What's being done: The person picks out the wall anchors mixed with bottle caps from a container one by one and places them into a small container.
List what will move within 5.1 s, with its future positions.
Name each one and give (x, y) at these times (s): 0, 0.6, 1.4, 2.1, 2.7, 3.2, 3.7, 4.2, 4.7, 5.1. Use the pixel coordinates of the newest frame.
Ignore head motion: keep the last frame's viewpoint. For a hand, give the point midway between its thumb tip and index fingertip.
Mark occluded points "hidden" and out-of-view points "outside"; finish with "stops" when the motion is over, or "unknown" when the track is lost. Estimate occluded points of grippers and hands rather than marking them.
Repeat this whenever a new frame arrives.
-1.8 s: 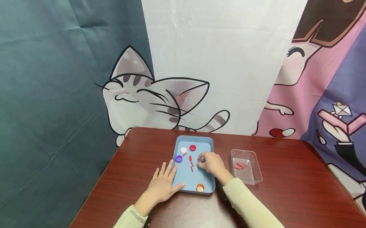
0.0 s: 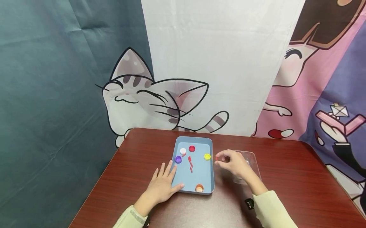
red wall anchor: (216, 159) (230, 161) (245, 162) (249, 160) (243, 167) stops
right hand: (217, 162) (231, 164) (245, 166) (251, 163) (247, 160) (229, 161) (218, 160) (209, 161) (200, 163) (194, 165)

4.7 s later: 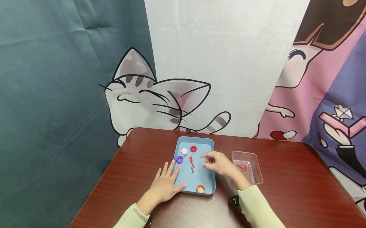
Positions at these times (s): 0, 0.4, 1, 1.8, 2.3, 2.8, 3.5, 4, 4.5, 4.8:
red wall anchor: (193, 170) (193, 170) (193, 170) (192, 169) (192, 169) (192, 169) (195, 165) (201, 164) (210, 162) (215, 161)
right hand: (201, 164) (196, 165) (191, 169) (191, 172) (191, 173) (192, 172) (195, 168) (201, 167) (210, 165) (215, 164)

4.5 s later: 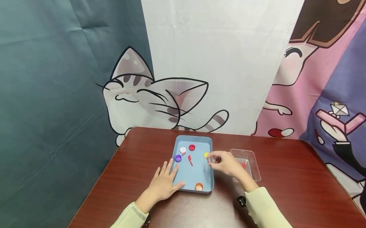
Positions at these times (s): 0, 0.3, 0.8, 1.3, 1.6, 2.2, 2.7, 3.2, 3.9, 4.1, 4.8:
red wall anchor: (208, 160) (213, 160) (222, 159) (229, 160) (233, 160) (238, 162) hidden hidden hidden hidden hidden
right hand: (208, 163) (213, 162) (222, 162) (229, 163) (233, 164) (239, 165) (239, 165) (224, 162) (210, 161) (207, 161) (200, 161)

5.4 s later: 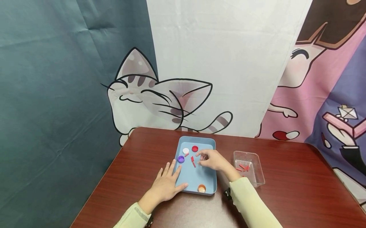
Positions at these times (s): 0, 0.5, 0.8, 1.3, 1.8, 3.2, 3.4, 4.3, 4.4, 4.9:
red wall anchor: (193, 158) (193, 158) (193, 158) (193, 158) (193, 158) (193, 158) (193, 159) (195, 157) (196, 156) (202, 156)

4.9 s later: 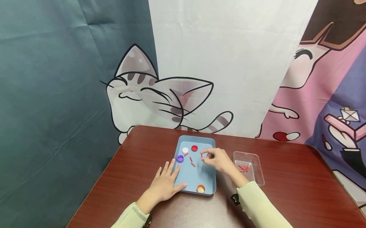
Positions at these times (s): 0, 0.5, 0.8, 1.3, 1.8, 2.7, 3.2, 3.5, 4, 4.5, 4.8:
red wall anchor: (202, 156) (214, 157) (221, 157) (233, 160) (241, 162) (254, 167) (251, 176) stops
right hand: (201, 158) (213, 160) (221, 161) (233, 163) (243, 165) (256, 170) (251, 169) (240, 167) (223, 163) (214, 161) (209, 159)

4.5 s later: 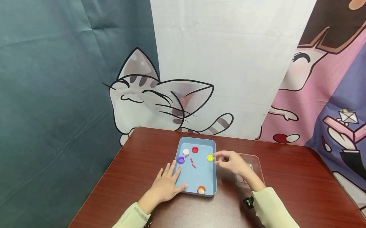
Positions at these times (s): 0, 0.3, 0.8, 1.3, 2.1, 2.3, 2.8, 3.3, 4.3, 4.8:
right hand: (215, 161) (209, 160) (202, 158) (196, 159) (192, 162) (191, 161) (191, 162) (191, 162) (190, 163) (194, 161)

